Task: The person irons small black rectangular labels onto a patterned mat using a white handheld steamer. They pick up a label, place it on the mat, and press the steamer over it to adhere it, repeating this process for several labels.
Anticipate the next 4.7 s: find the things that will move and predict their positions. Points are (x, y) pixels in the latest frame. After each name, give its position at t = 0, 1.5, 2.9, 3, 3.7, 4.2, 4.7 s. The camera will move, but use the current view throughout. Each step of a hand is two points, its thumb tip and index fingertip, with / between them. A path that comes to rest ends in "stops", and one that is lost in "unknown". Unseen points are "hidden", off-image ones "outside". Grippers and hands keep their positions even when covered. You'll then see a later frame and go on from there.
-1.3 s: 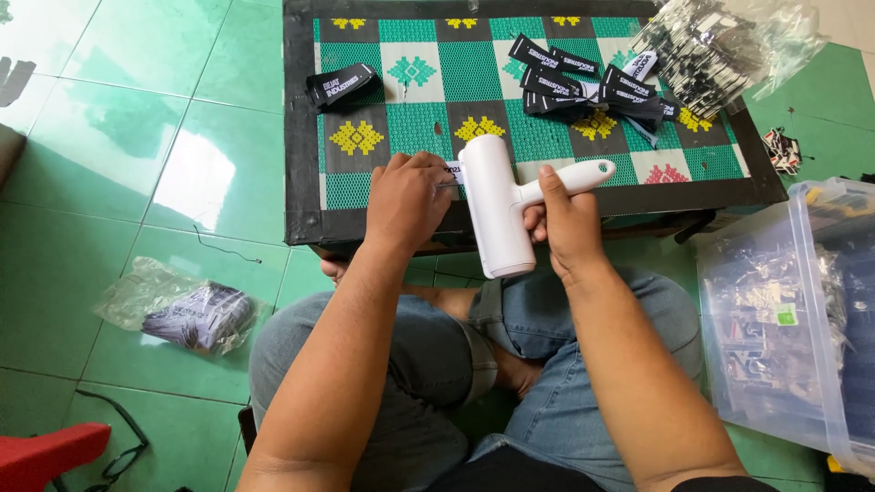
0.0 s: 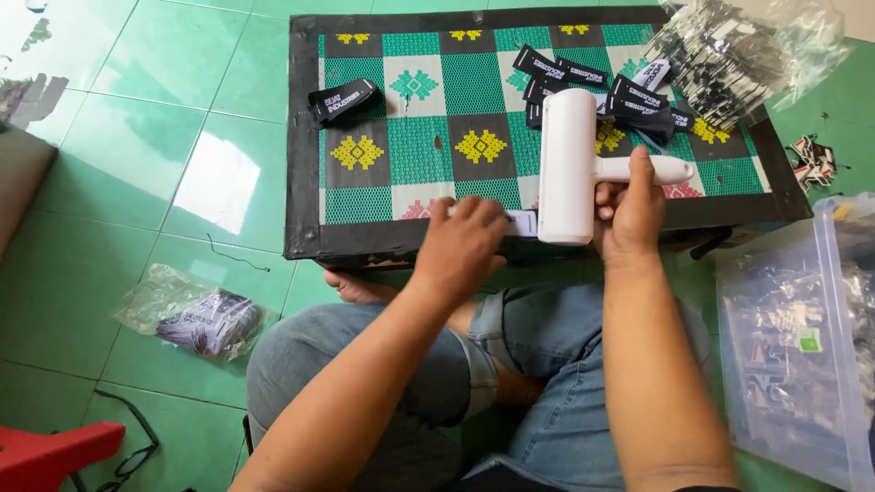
white handheld roller (steamer): (576, 167) (572, 167) (627, 143) (623, 145) (601, 152) (596, 161) (512, 193)
black label with white back: (509, 221) (345, 91) stops
black label with white back: (544, 89) (544, 89) (541, 89) (523, 91) (471, 160) (476, 167) (461, 173)
left hand: (502, 260)/(502, 230) (347, 106)/(350, 66) (520, 87)/(524, 67) (509, 84)/(521, 69) (476, 207)/(474, 179) (475, 211)/(462, 181) (456, 205)/(456, 184)
right hand: (646, 146)/(611, 186) (638, 149)/(614, 178) (697, 143)/(660, 175) (696, 141)/(652, 166) (674, 148)/(639, 159) (669, 147)/(634, 161) (564, 161)/(546, 191)

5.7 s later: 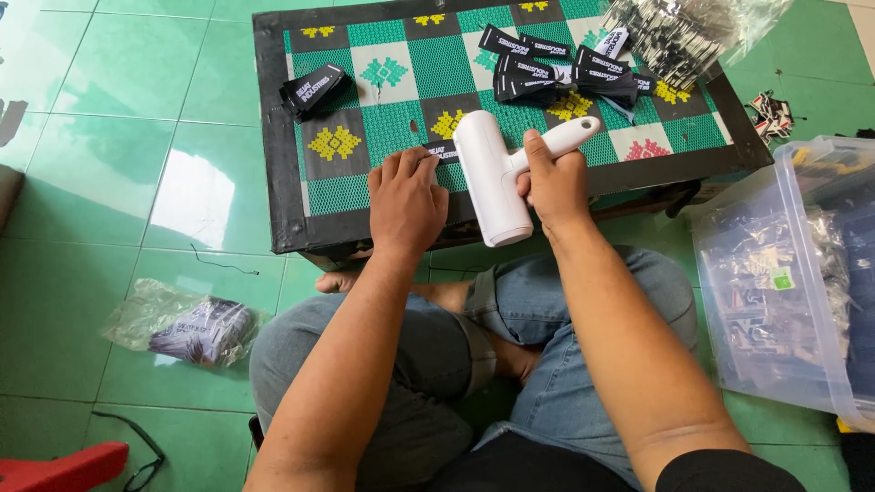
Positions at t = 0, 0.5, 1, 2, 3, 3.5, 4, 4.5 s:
white handheld roller (steamer): (499, 176) (482, 182) (495, 174) (521, 159) (519, 165) (479, 184) (506, 177) (563, 130)
black label with white back: (443, 152) (432, 152) (441, 152) (427, 147) (447, 152) (427, 162) (446, 156) (453, 157)
right hand: (530, 131)/(521, 173) (508, 137)/(501, 182) (530, 130)/(517, 169) (575, 126)/(559, 155) (565, 128)/(552, 157) (508, 137)/(500, 179) (539, 129)/(525, 179) (629, 108)/(602, 149)

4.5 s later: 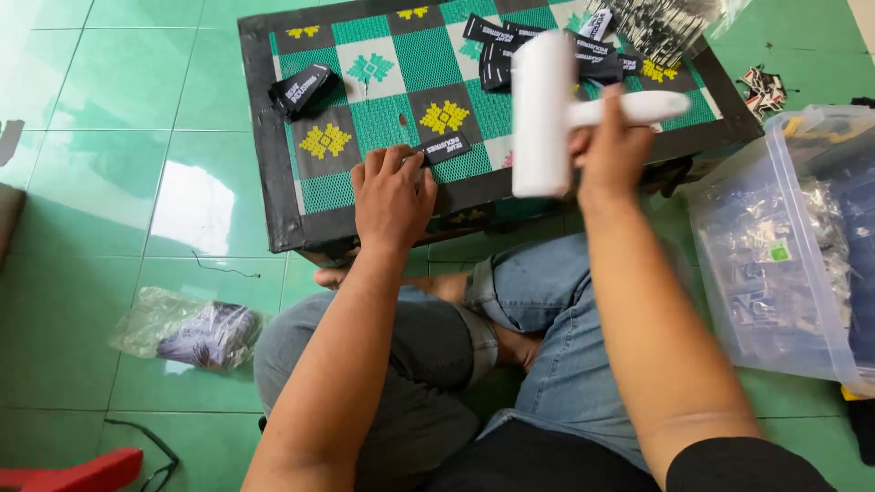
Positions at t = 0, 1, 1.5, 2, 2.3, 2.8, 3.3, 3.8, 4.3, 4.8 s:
white handheld roller (steamer): (550, 115) (507, 164) (490, 171) (502, 141) (504, 143) (502, 147) (504, 142) (497, 151) (479, 169) (496, 150)
black label with white back: (443, 149) (441, 148) (432, 150) (439, 144) (404, 141) (417, 149) (420, 148) (433, 147) (423, 149) (434, 157)
left hand: (429, 171)/(421, 156) (424, 176)/(422, 162) (424, 176)/(422, 162) (424, 175)/(422, 162) (431, 172)/(418, 156) (416, 169)/(411, 147) (408, 174)/(403, 144) (414, 175)/(418, 157) (411, 175)/(418, 158) (418, 182)/(420, 169)
right hand: (613, 88)/(589, 131) (541, 119)/(529, 155) (516, 123)/(510, 158) (550, 104)/(535, 135) (551, 107)/(537, 137) (542, 111)/(531, 143) (551, 107)/(538, 138) (539, 109)/(530, 137) (504, 123)/(499, 157) (530, 107)/(522, 138)

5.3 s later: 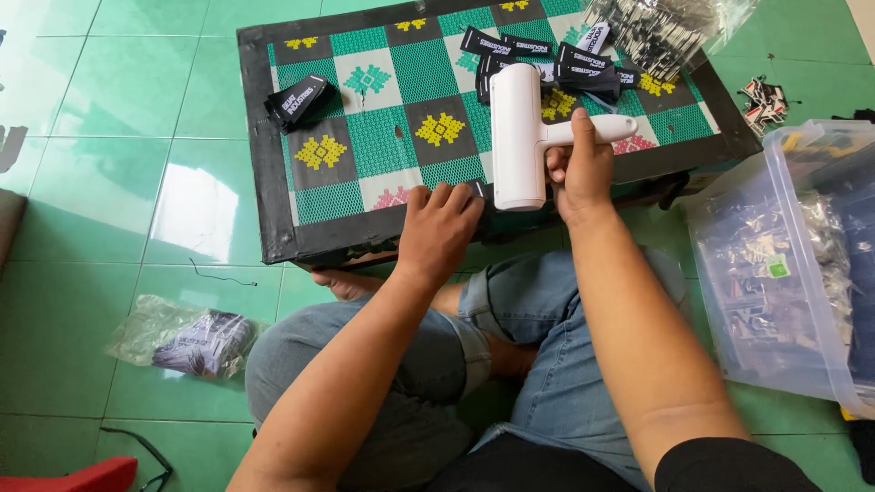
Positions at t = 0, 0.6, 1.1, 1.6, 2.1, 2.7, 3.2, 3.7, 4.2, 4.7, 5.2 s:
white handheld roller (steamer): (525, 137) (526, 137) (521, 137) (521, 139) (502, 160) (487, 183) (489, 170) (509, 149) (504, 153) (504, 154) (458, 186)
black label with white back: (476, 190) (439, 189) (405, 210) (429, 167) (432, 156) (427, 157) (424, 156) (426, 177) (426, 179) (424, 157) (409, 160)
left hand: (472, 214)/(475, 204) (431, 174)/(429, 172) (398, 198)/(406, 194) (415, 193)/(420, 178) (424, 188)/(424, 169) (420, 190)/(416, 169) (425, 192)/(416, 175) (413, 181)/(420, 168) (405, 184)/(411, 175) stops
right hand: (580, 112)/(563, 140) (582, 114)/(561, 143) (577, 112)/(560, 140) (576, 114)/(561, 137) (551, 124)/(540, 150) (511, 137)/(505, 175) (520, 127)/(511, 159) (560, 117)/(546, 147) (552, 119)/(539, 149) (552, 117)/(539, 146) (483, 141)/(478, 179)

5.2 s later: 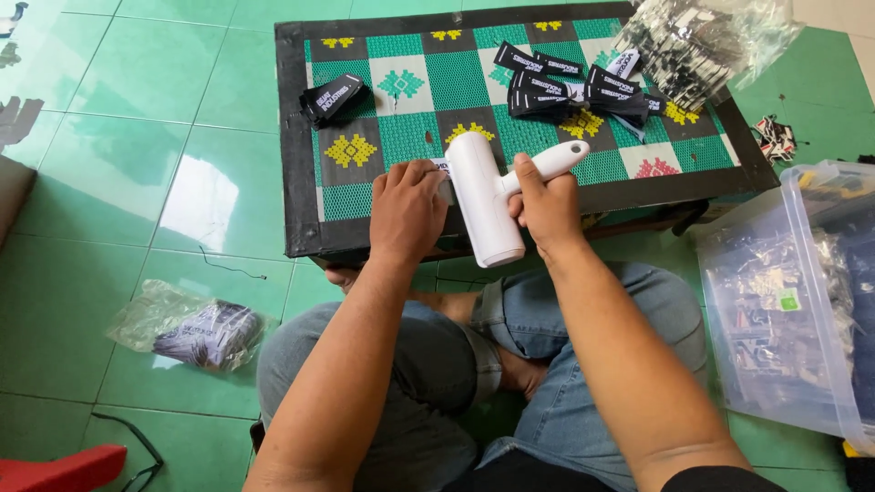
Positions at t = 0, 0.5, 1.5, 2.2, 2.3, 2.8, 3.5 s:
white handheld roller (steamer): (491, 197) (493, 197) (522, 192) (529, 184) (510, 188) (562, 147) (580, 138)
black label with white back: (440, 167) (443, 168) (458, 166) (461, 167) (453, 166) (467, 182) (448, 185)
left hand: (437, 191)/(443, 177) (437, 192)/(442, 176) (438, 194)/(443, 181) (438, 193)/(445, 178) (438, 194)/(444, 178) (463, 194)/(447, 193) (454, 196)/(465, 187)
right hand: (520, 154)/(511, 191) (526, 154)/(515, 191) (554, 152)/(543, 188) (568, 147)/(554, 179) (550, 148)/(537, 181) (618, 121)/(594, 151) (642, 113)/(611, 161)

